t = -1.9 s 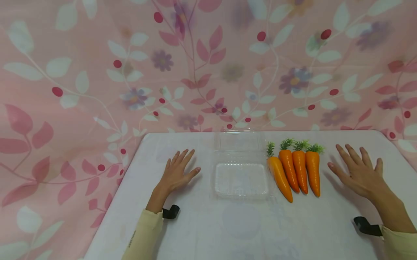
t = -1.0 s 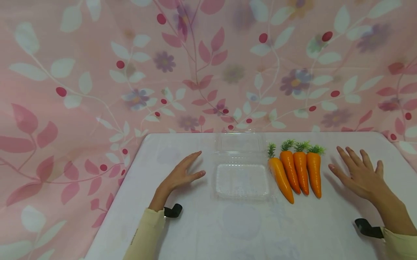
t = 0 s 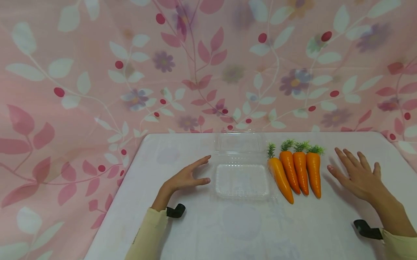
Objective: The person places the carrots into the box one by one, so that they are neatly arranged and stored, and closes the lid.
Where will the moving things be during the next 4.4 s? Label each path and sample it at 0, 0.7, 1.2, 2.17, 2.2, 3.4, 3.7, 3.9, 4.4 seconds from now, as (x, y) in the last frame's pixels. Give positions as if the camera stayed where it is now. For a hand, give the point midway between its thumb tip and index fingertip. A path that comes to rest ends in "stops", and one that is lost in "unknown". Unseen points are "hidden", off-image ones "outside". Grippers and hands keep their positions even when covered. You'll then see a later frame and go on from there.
right hand: (333, 159) (331, 158) (329, 159) (323, 161) (323, 161) (320, 168) (319, 169) stops

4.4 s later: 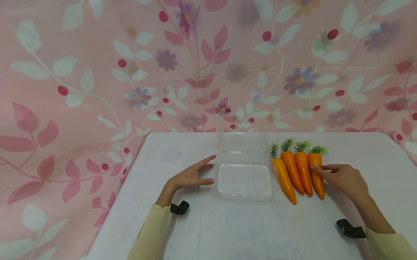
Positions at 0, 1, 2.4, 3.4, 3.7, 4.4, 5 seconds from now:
orange toy carrot: (317, 172) (322, 172) (324, 162) (294, 157) (287, 156) (268, 157) (252, 161)
right hand: (321, 171) (324, 172) (323, 160) (294, 157) (286, 157) (266, 159) (249, 163)

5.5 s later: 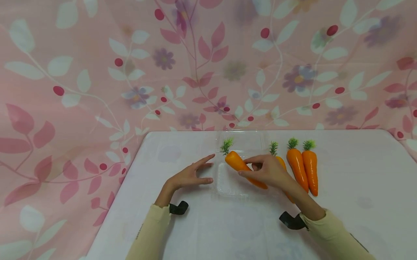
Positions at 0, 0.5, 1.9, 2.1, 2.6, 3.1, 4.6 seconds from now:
orange toy carrot: (243, 168) (241, 177) (241, 189) stops
right hand: (240, 170) (237, 181) (238, 190) (237, 189) (239, 184) (250, 176) (281, 165)

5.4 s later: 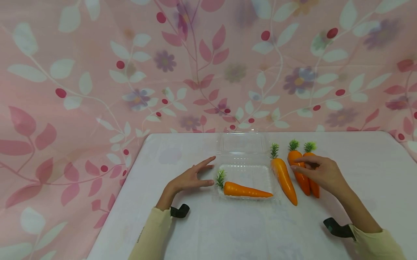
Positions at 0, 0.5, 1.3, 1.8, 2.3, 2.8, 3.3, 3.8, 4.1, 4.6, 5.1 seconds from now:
right hand: (294, 167) (299, 167) (308, 165) (312, 165) (315, 166) (316, 167) (317, 170) (315, 171) (315, 171) (315, 170) (317, 168)

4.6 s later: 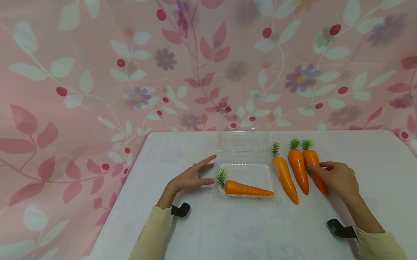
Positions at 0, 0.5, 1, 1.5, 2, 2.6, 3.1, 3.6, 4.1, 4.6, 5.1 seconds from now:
orange toy carrot: (315, 170) (317, 169) (318, 166) (315, 164) (311, 163) (303, 161) (295, 161) (286, 159) (277, 160) (268, 161) (258, 165)
right hand: (316, 169) (319, 167) (318, 164) (315, 162) (310, 161) (303, 161) (295, 161) (286, 160) (275, 161) (265, 162) (255, 168)

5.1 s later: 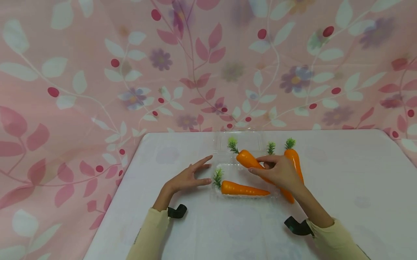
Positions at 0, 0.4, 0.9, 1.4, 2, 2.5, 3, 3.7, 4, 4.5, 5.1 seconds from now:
orange toy carrot: (255, 165) (249, 167) (245, 174) (244, 177) stops
right hand: (251, 168) (245, 170) (241, 176) (239, 181) (239, 181) (240, 181) (242, 180) (248, 174) (253, 170) (260, 166) (270, 162)

